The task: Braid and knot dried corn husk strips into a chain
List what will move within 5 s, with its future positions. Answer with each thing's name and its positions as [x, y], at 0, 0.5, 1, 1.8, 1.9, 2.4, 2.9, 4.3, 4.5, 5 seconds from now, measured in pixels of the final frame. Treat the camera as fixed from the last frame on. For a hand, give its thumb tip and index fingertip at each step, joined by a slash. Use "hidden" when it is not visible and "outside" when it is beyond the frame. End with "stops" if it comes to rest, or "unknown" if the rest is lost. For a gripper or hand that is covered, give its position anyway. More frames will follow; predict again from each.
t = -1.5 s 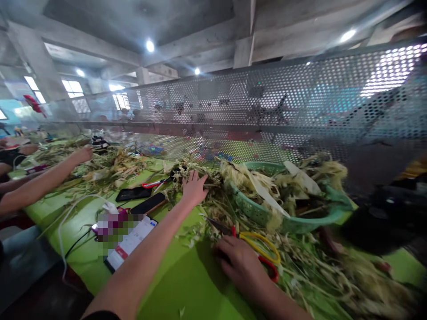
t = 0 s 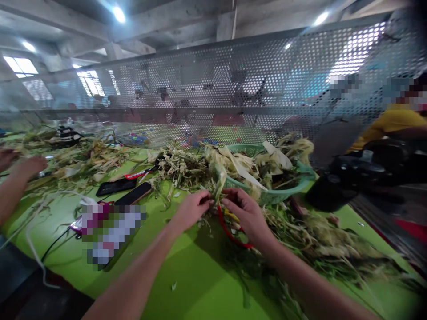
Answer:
red and yellow handled scissors: [228, 222] [228, 222] [228, 222] [228, 222] [228, 222] [228, 222] [228, 222] [228, 222] [221, 220] [223, 204]
narrow pale green husk strip: [219, 188] [216, 195] [213, 194] [205, 193] [205, 192] [199, 188] [200, 187] [211, 194] [200, 186] [194, 181]
left hand: [213, 202]/[214, 204] [196, 186]/[198, 191] unknown
right hand: [223, 200]/[223, 194] [229, 195]/[228, 196] [231, 196]/[230, 193] [226, 200]/[222, 199] [224, 202]/[221, 202] [217, 209]/[220, 215] [212, 213]/[213, 215] [226, 205]/[225, 202] [237, 223]/[227, 210] [227, 207]/[221, 195]

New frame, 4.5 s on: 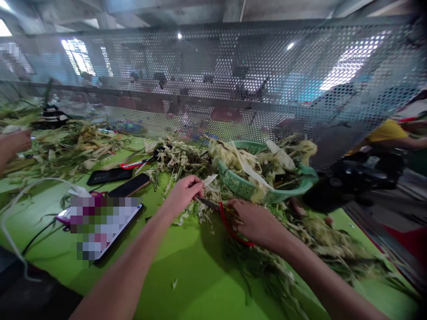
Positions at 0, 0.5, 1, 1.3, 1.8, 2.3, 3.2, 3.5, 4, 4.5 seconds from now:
red and yellow handled scissors: [227, 218] [232, 202] [231, 202] [228, 206] [229, 206] [230, 206] [233, 201] [242, 195] [240, 199] [236, 208]
narrow pale green husk strip: [207, 181] [200, 176] [194, 173] [204, 180] [205, 182] [205, 183] [207, 187] [215, 193] [215, 181] [196, 160]
left hand: [205, 183]/[204, 190] [201, 178]/[201, 184] [195, 177]/[196, 183] [202, 184]/[202, 188] [202, 186]/[204, 190] [203, 185]/[204, 191] [213, 191]/[215, 186] [220, 192]/[212, 207] [222, 195]/[224, 195] [201, 180]/[203, 180]
right hand: [240, 221]/[229, 207] [233, 205]/[226, 192] [230, 204]/[222, 192] [226, 210]/[219, 196] [227, 209]/[218, 197] [225, 209]/[219, 202] [223, 207]/[227, 194] [231, 198]/[236, 187] [228, 203]/[233, 191] unknown

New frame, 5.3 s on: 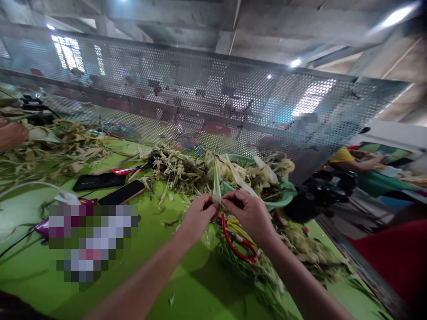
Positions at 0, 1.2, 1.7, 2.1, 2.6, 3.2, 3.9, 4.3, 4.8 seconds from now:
narrow pale green husk strip: [216, 185] [193, 178] [196, 177] [198, 182] [204, 186] [207, 187] [209, 179] stops
long cream husk leaf: [242, 183] [242, 183] [240, 176] [226, 163] [206, 179] [214, 171] [220, 181] [216, 184] [215, 187]
left hand: [220, 204]/[219, 208] [202, 189]/[203, 193] [205, 191]/[207, 191] [207, 197]/[208, 193] [212, 200]/[214, 195] stops
right hand: [225, 201]/[222, 203] [247, 188]/[247, 192] [244, 182]/[250, 185] [225, 185]/[227, 184] [213, 195]/[213, 195] [217, 193]/[217, 193] [218, 193]/[218, 198] [216, 195]/[219, 201] [213, 198]/[214, 199]

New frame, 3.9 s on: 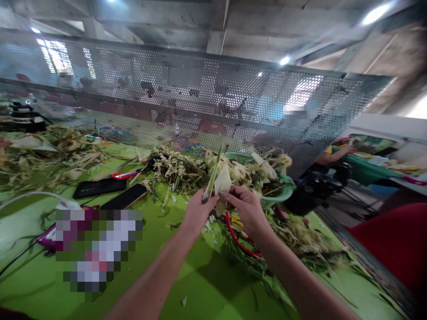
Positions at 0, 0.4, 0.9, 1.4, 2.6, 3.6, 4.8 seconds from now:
narrow pale green husk strip: [211, 179] [210, 179] [211, 178] [206, 176] [197, 173] [207, 170] [242, 213]
long cream husk leaf: [223, 180] [219, 183] [218, 186] [216, 188] [203, 182] [220, 184] [249, 189]
left hand: [219, 196]/[218, 195] [217, 196]/[216, 193] [216, 197]/[218, 193] [211, 195]/[212, 194] [206, 190]/[208, 194] [215, 190]/[216, 192] [245, 220]/[238, 232]
right hand: [222, 192]/[222, 197] [220, 194]/[223, 200] [218, 197]/[219, 198] [216, 200]/[215, 199] unknown

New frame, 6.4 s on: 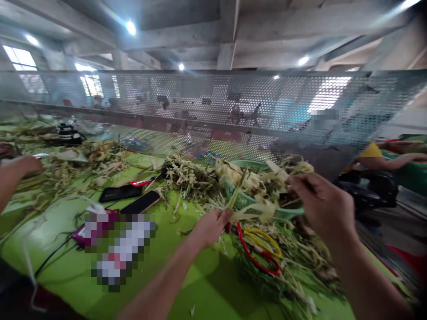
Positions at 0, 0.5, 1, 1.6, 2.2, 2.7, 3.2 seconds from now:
narrow pale green husk strip: [235, 195] [193, 172] [187, 176] [191, 179] [191, 179] [195, 177] [211, 141]
long cream husk leaf: [252, 212] [186, 171] [184, 171] [189, 174] [189, 174] [188, 172] [217, 132]
clump of yellowish corn silk: [242, 180] [242, 180] [242, 180] [242, 180] [247, 176] [257, 164] hidden
left hand: [231, 207]/[228, 231] [202, 187]/[206, 197] [202, 189]/[207, 199] [205, 192]/[210, 202] [205, 193]/[210, 203] [206, 190]/[206, 190] [227, 155]/[226, 159]
right hand: [289, 178]/[287, 183] [267, 181]/[263, 177] [264, 173]/[264, 172] [272, 175]/[273, 175] [260, 187]/[251, 167] [261, 166]/[260, 161] unknown

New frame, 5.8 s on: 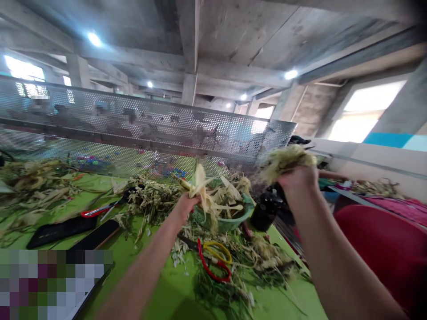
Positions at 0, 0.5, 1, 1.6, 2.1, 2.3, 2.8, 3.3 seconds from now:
narrow pale green husk strip: [197, 182] [187, 176] [158, 163] [172, 193] [187, 207] [189, 208] [189, 214] [172, 202]
long cream husk leaf: [199, 178] [184, 177] [166, 165] [169, 198] [178, 216] [180, 222] [180, 224] [174, 217]
clump of yellowish corn silk: [287, 163] [256, 261] stops
broad yellowish corn husk: [209, 202] [205, 199] [190, 185] [185, 206] [204, 232] [211, 230] [206, 236] [190, 195]
left hand: [205, 199]/[201, 199] [200, 193]/[196, 196] [180, 178]/[173, 184] [183, 217]/[182, 218] [175, 227]/[174, 203] [176, 228]/[180, 213] [176, 228]/[180, 209] [176, 224]/[178, 223]
right hand: [297, 147]/[289, 148] [242, 221]/[230, 204] [216, 209]/[214, 208] [189, 225]/[187, 212] [199, 229]/[189, 210] [204, 225]/[195, 208] [199, 229]/[190, 214] [209, 208]/[198, 205]

